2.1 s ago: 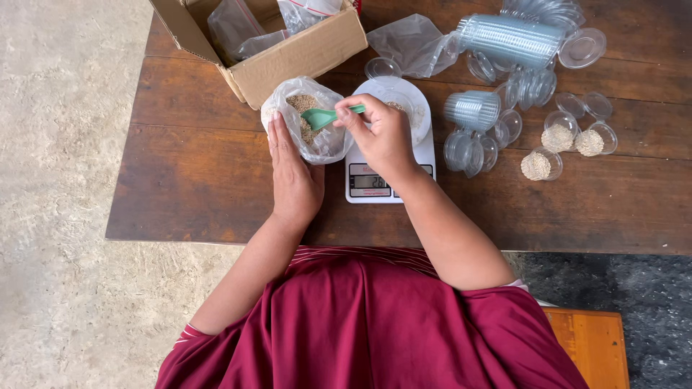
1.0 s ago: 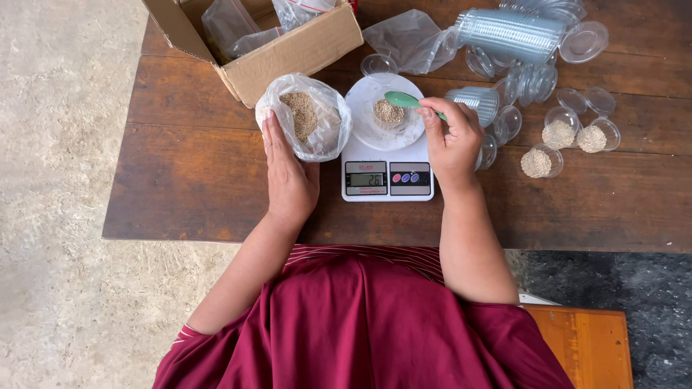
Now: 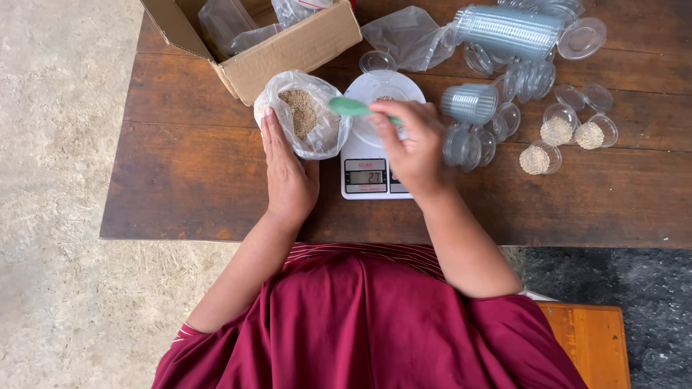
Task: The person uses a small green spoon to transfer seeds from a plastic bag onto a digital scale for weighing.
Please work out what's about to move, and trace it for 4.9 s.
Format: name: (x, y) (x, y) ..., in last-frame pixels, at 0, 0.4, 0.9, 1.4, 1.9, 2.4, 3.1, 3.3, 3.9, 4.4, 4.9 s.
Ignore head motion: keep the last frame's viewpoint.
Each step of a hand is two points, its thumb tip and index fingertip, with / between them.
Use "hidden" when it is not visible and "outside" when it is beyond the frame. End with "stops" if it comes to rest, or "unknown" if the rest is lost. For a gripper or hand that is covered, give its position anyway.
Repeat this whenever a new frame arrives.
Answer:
small green spoon: (362, 109) (304, 118) (330, 106) (423, 93) (416, 96) (412, 98) (378, 105) (324, 114) (319, 110) (400, 91) (417, 96)
right hand: (374, 112)/(369, 105) (308, 116)/(304, 112) (343, 100)/(337, 99) (445, 87)/(436, 85) (427, 101)/(424, 96) (424, 102)/(420, 98) (395, 107)/(388, 103) (336, 116)/(329, 107) (331, 105)/(326, 105) (420, 85)/(411, 83) (428, 97)/(425, 93)

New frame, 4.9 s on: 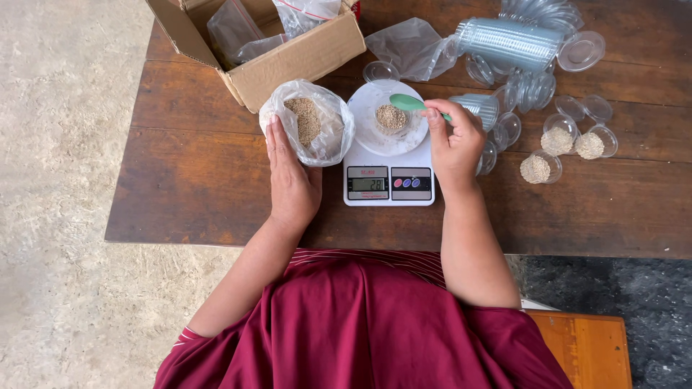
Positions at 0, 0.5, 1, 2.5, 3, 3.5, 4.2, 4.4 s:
small green spoon: (418, 106) (417, 106) (415, 105) (334, 118) (418, 108) (415, 110) (416, 108) (374, 121)
right hand: (430, 107)/(426, 103) (434, 108)/(427, 103) (432, 110)/(423, 104) (345, 112)/(340, 111) (433, 106)/(429, 102) (426, 114)/(422, 109) (430, 117)/(425, 109) (394, 133)/(387, 125)

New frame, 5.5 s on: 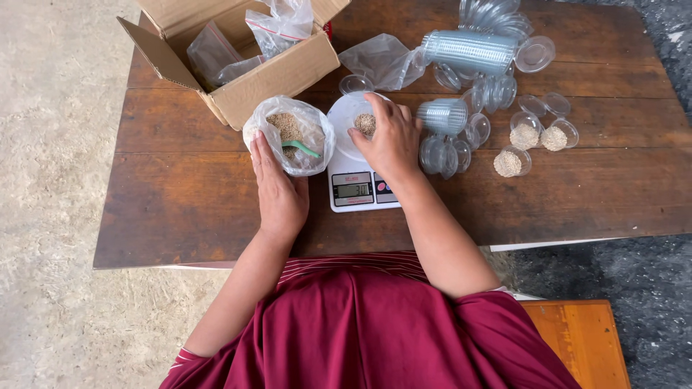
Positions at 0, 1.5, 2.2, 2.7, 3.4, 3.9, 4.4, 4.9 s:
small clear plastic cup: (367, 123) (465, 117) (481, 132) (484, 137) (487, 144) stops
small clear plastic cup: hidden hidden hidden hidden (465, 95) (459, 95) (393, 107) (369, 132)
right hand: (353, 134)/(366, 95) (449, 128)/(469, 98) (470, 138)/(496, 121) (467, 130)/(488, 116) (429, 118)/(446, 107) (431, 118)/(438, 116) (393, 111)/(389, 114) (376, 137)/(376, 143)

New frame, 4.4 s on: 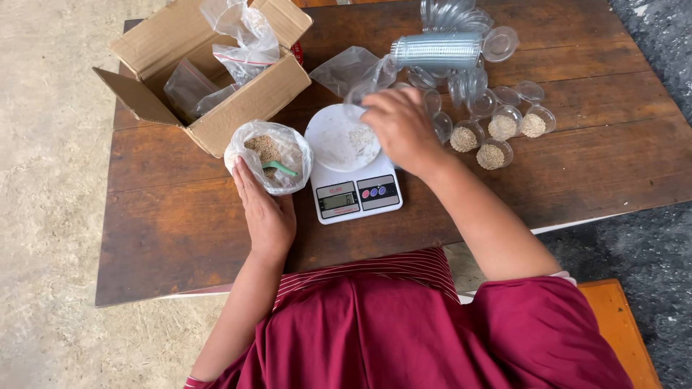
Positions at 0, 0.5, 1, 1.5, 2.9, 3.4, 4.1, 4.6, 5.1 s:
small clear plastic cup: (362, 117) (346, 142) (347, 134) stops
left hand: (281, 185)/(240, 162) (281, 186)/(242, 162) (355, 174)/(355, 142) (351, 157)/(337, 117) (316, 157)/(285, 133) (335, 160)/(320, 123) (347, 158)/(336, 126) (328, 156)/(333, 125) (342, 149)/(343, 119)
right hand: (365, 120)/(361, 123) (355, 146)/(355, 152) (359, 144)/(353, 145) (353, 140)/(358, 144) (274, 194)/(261, 192) (346, 162)/(328, 158) (390, 189)/(383, 184) (385, 137)/(376, 129) (401, 195)/(385, 188)

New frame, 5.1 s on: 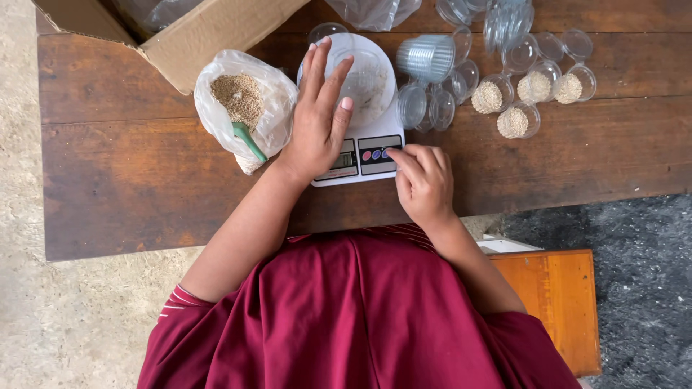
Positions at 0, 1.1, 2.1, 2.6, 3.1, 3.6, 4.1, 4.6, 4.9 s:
small green spoon: (249, 142) (249, 142) (249, 142) (249, 142) (239, 105) (250, 102) (258, 87) (293, 71) (380, 61)
left hand: (346, 101)/(350, 58) (349, 99)/(351, 65) (351, 95)/(335, 57) (345, 96)/(333, 56) (281, 95)/(272, 76) (264, 90)/(269, 92) (327, 94)/(326, 84) (358, 100)/(342, 70) (353, 99)/(333, 58)
right hand: (407, 161)/(390, 152) (399, 126)/(390, 119) (358, 101)/(352, 95) (313, 125)/(305, 107) (265, 122)/(249, 110) (261, 87)/(258, 87) (284, 64)/(276, 64) (333, 47)/(323, 47) (427, 47)/(413, 46)

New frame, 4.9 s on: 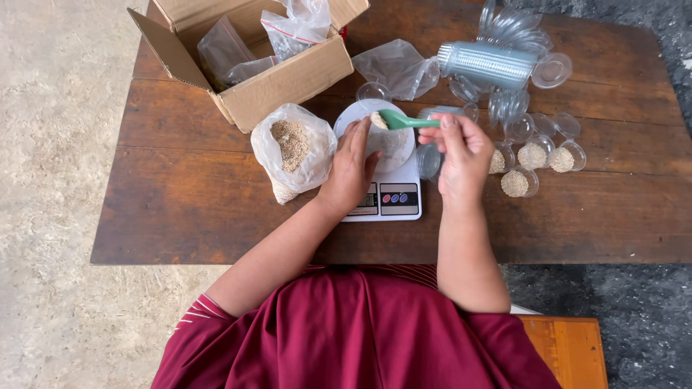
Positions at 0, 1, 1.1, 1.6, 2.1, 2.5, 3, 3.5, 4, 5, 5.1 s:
small green spoon: (409, 122) (408, 130) (408, 129) (404, 119) (309, 143) (307, 143) (331, 129) (387, 118) (411, 131) (318, 134) (304, 141)
left hand: (380, 151)/(368, 117) (378, 147)/(368, 109) (378, 146)/(367, 110) (379, 146)/(367, 110) (322, 142)/(318, 140) (342, 149)/(339, 144) (373, 150)/(371, 140) (381, 150)/(371, 117) (382, 147)/(370, 112) (356, 140)/(344, 118) (320, 139)/(317, 129)
right hand: (446, 116)/(434, 114) (421, 131)/(418, 126) (419, 131)/(417, 126) (424, 131)/(426, 121) (322, 140)/(317, 129) (318, 140)/(315, 138) (347, 122)/(343, 117) (415, 115)/(411, 108) (421, 140)/(422, 134) (334, 130)/(333, 124) (317, 133)/(313, 129)

